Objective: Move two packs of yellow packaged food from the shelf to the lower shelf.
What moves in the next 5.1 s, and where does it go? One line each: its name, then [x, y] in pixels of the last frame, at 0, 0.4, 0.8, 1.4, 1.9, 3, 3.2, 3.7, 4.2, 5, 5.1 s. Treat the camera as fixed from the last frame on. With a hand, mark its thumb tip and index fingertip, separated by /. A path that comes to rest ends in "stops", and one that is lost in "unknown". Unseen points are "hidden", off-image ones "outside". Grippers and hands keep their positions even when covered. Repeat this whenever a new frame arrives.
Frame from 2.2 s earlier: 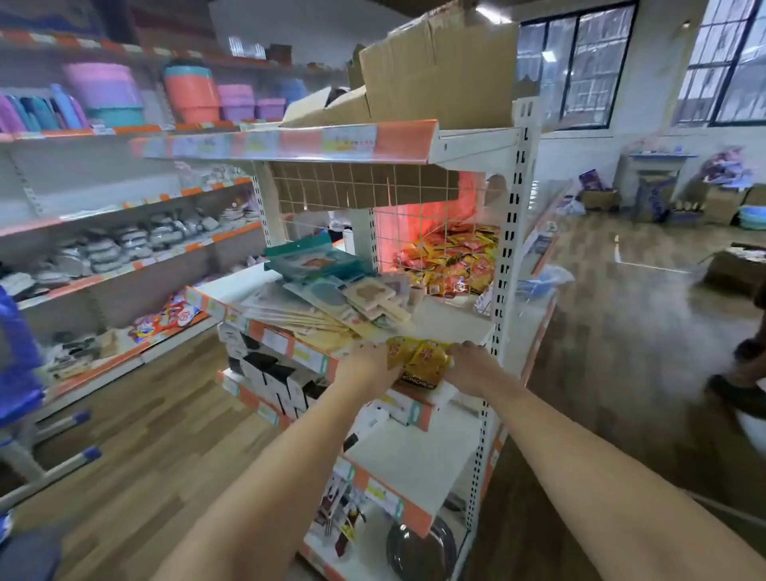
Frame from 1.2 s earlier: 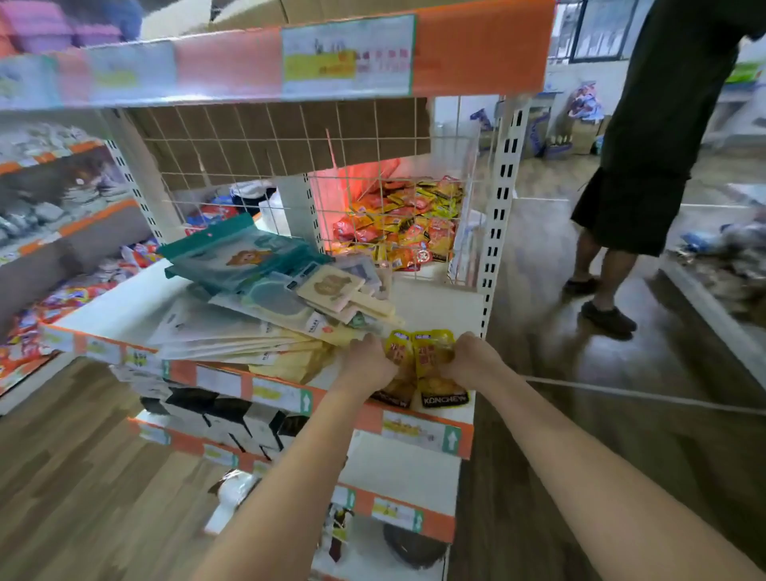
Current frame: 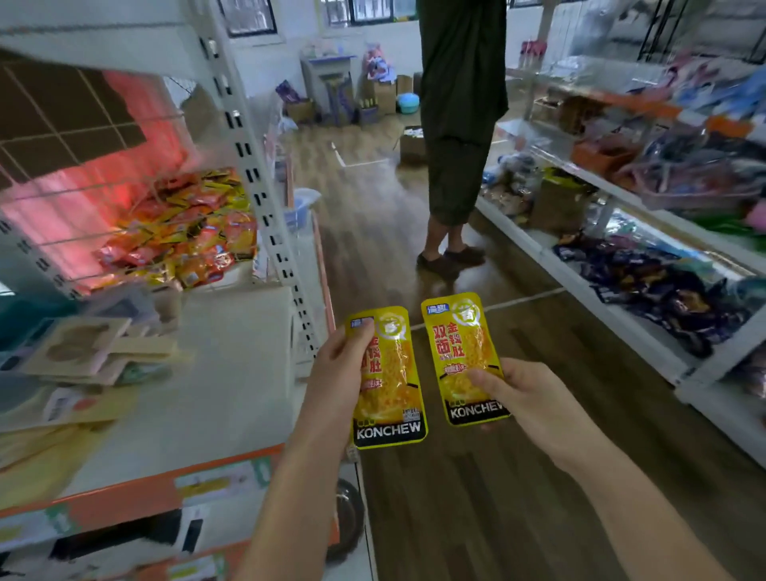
yellow KONCHEW snack pack: [385, 377] [474, 318] [445, 279] [390, 191] [369, 141] [322, 97] [318, 91] [295, 84] [274, 79] [253, 83] [251, 84]
yellow KONCHEW snack pack: [467, 358] [528, 301] [482, 267] [424, 185] [396, 138] [339, 97] [333, 91] [309, 86] [284, 84] [240, 96] [237, 98]
left hand: [373, 317]/[385, 319] [454, 271]/[465, 277] [421, 247]/[432, 249] [376, 174]/[385, 175] [357, 128]/[364, 128] [312, 89]/[315, 89] [307, 83]/[311, 84] [285, 78]/[289, 78] [263, 75]/[267, 77] [240, 84]/[244, 84] [238, 84]/[242, 84]
right hand: [468, 369]/[456, 382] [537, 306]/[523, 314] [489, 271]/[480, 278] [428, 187]/[420, 192] [400, 140]/[395, 144] [342, 98]/[339, 101] [335, 93]/[333, 94] [311, 86]/[310, 89] [286, 84]/[284, 84] [244, 90]/[243, 94] [240, 91]/[241, 96]

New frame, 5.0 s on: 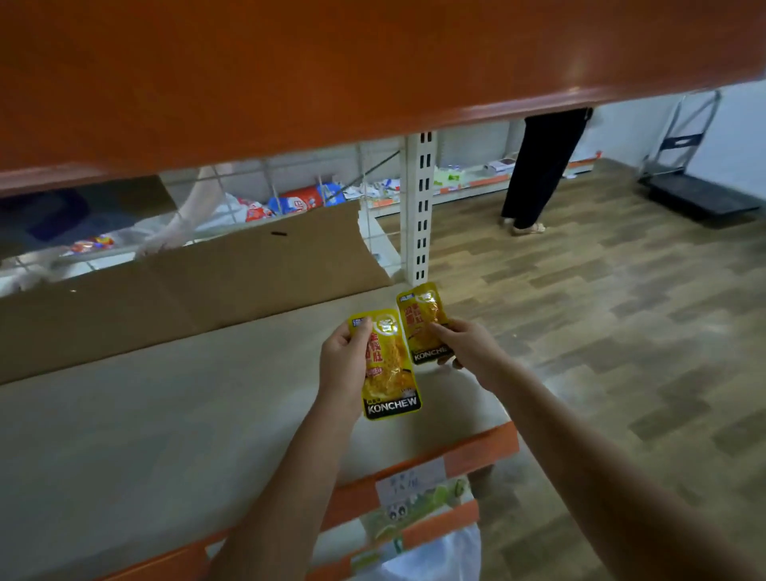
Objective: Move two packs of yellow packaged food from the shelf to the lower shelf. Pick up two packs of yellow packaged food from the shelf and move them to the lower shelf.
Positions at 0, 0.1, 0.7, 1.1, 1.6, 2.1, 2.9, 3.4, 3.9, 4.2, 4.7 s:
yellow KONCHEW snack pack: [387, 364] [389, 355] [373, 346] [373, 348] [393, 344] [409, 316] [408, 320] [404, 312] [404, 312] [404, 312] hidden
yellow KONCHEW snack pack: [424, 322] [420, 316] [398, 303] [399, 305] [399, 299] [396, 294] [391, 286] [391, 286] [391, 286] hidden hidden
left hand: [369, 320]/[380, 331] [373, 313]/[384, 323] [350, 306]/[362, 321] [353, 305]/[364, 320] [374, 306]/[384, 312] [393, 288]/[385, 289] [386, 299]/[381, 298] [376, 287]/[359, 288] [235, 395]/[213, 370] outside outside
right hand: [430, 324]/[424, 329] [423, 316]/[417, 324] [417, 296]/[423, 312] [424, 296]/[425, 309] [426, 296]/[428, 305] [449, 281]/[451, 286] [449, 295]/[458, 306] [428, 276]/[435, 267] [260, 389]/[249, 352] [33, 487]/[28, 440] outside

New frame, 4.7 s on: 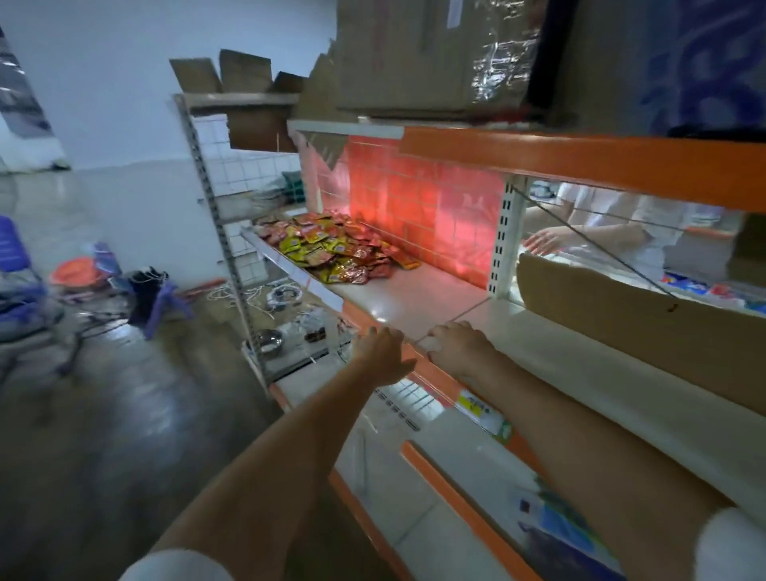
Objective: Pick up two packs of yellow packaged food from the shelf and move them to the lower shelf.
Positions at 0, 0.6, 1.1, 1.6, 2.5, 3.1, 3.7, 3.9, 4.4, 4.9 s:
yellow KONCHEW snack pack: hidden hidden [292, 244] [292, 244] [292, 237] [278, 222] [300, 228] [294, 220] [294, 226] [321, 247]
yellow KONCHEW snack pack: hidden hidden hidden hidden hidden [332, 222] [330, 239] [326, 237] [312, 232] [333, 257]
left hand: [415, 359]/[395, 336] [319, 265]/[309, 258] [292, 249]/[282, 251] [293, 239]/[284, 241] [294, 240]/[293, 236] [283, 225]/[282, 220] [301, 223]/[303, 226] [296, 204]/[308, 220] [296, 220]/[301, 225] [325, 222]/[339, 238]
right hand: [425, 350]/[431, 333] [335, 256]/[340, 248] [313, 245]/[321, 241] [318, 244]/[328, 243] [331, 229]/[336, 235] [344, 213]/[340, 222] [329, 242]/[332, 239] [327, 241]/[326, 238] [308, 239]/[311, 234] [319, 265]/[332, 262]

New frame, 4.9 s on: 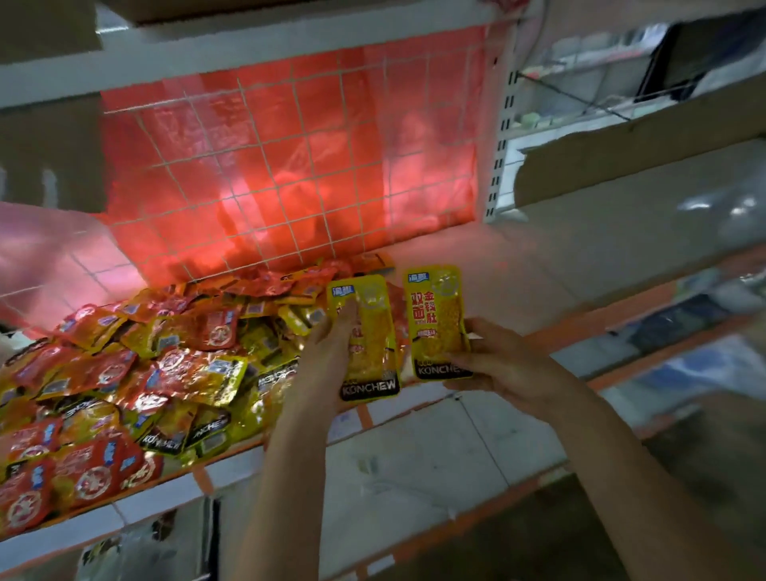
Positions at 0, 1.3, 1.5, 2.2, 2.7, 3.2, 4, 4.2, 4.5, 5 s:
yellow KONCHEW snack pack: [365, 338] outside outside outside outside outside outside stops
yellow KONCHEW snack pack: [437, 322] outside outside outside outside outside outside outside outside outside
left hand: [352, 287]/[355, 300] outside outside outside outside outside outside outside outside outside
right hand: [442, 354]/[436, 332] outside outside outside outside outside outside outside outside outside

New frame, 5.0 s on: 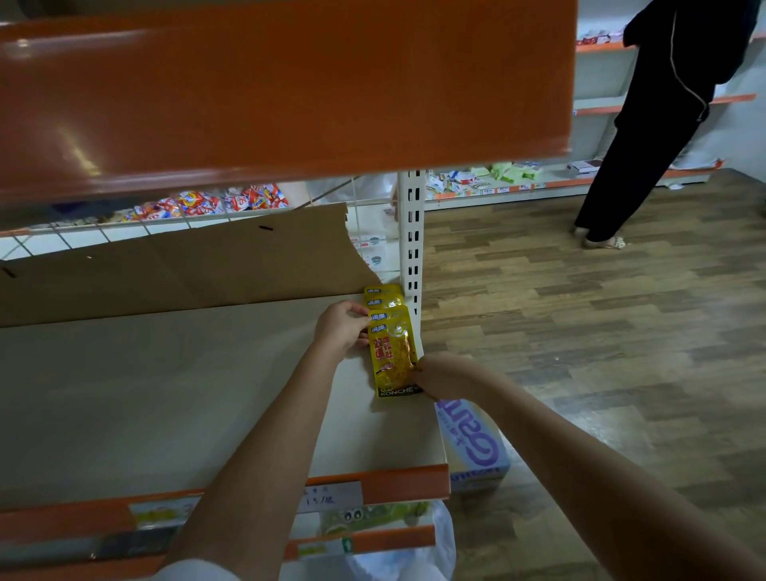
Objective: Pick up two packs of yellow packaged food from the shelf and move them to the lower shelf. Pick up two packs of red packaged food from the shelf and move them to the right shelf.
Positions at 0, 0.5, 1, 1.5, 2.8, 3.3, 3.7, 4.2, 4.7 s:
left hand: [367, 319]/[367, 315] [368, 320]/[368, 316] [354, 311]/[356, 309] [233, 384]/[209, 355] outside outside unknown
right hand: [414, 374]/[419, 381] [436, 381]/[429, 378] [434, 350]/[431, 350] [267, 376]/[249, 344] outside outside unknown

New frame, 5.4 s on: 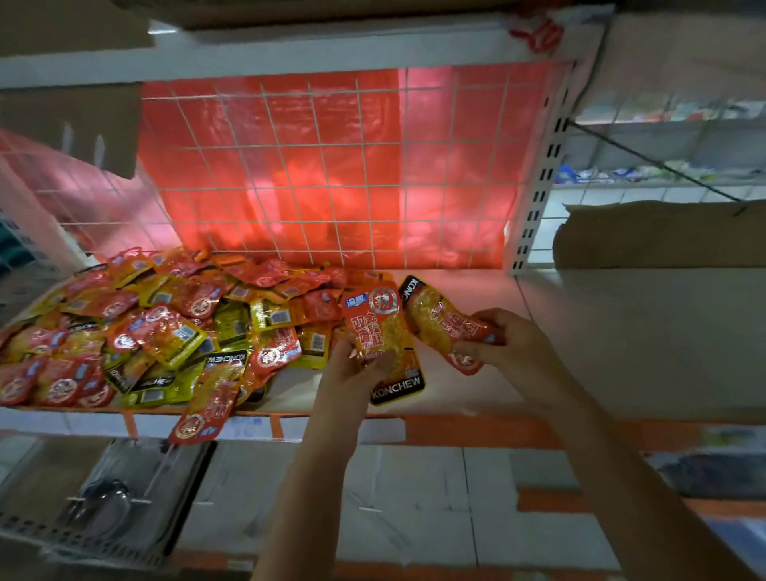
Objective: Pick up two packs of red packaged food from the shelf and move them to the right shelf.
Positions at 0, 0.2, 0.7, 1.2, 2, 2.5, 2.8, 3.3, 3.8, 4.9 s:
red KONCHEW snack pack: [383, 343] [413, 341] [445, 347] [458, 349] [502, 309] [488, 299] [491, 290] [487, 279] [482, 279] hidden
red KONCHEW snack pack: [448, 325] [487, 319] [516, 335] [529, 348] [589, 340] [542, 310] [526, 298] [506, 300] [504, 291] [507, 306]
left hand: [391, 357]/[388, 332] [420, 358]/[423, 338] [453, 349]/[461, 340] [454, 327]/[460, 321] [503, 283]/[499, 287] [486, 282]/[481, 282] [483, 276]/[474, 277] [486, 271]/[473, 275] [477, 270]/[474, 272] [442, 273]/[427, 264]
right hand: [453, 349]/[460, 321] [492, 325]/[490, 310] [510, 348]/[506, 312] [529, 362]/[522, 352] [590, 355]/[586, 358] [543, 321]/[552, 333] [526, 306]/[532, 321] [514, 291]/[518, 310] [514, 288]/[530, 304] [469, 265]/[473, 261]

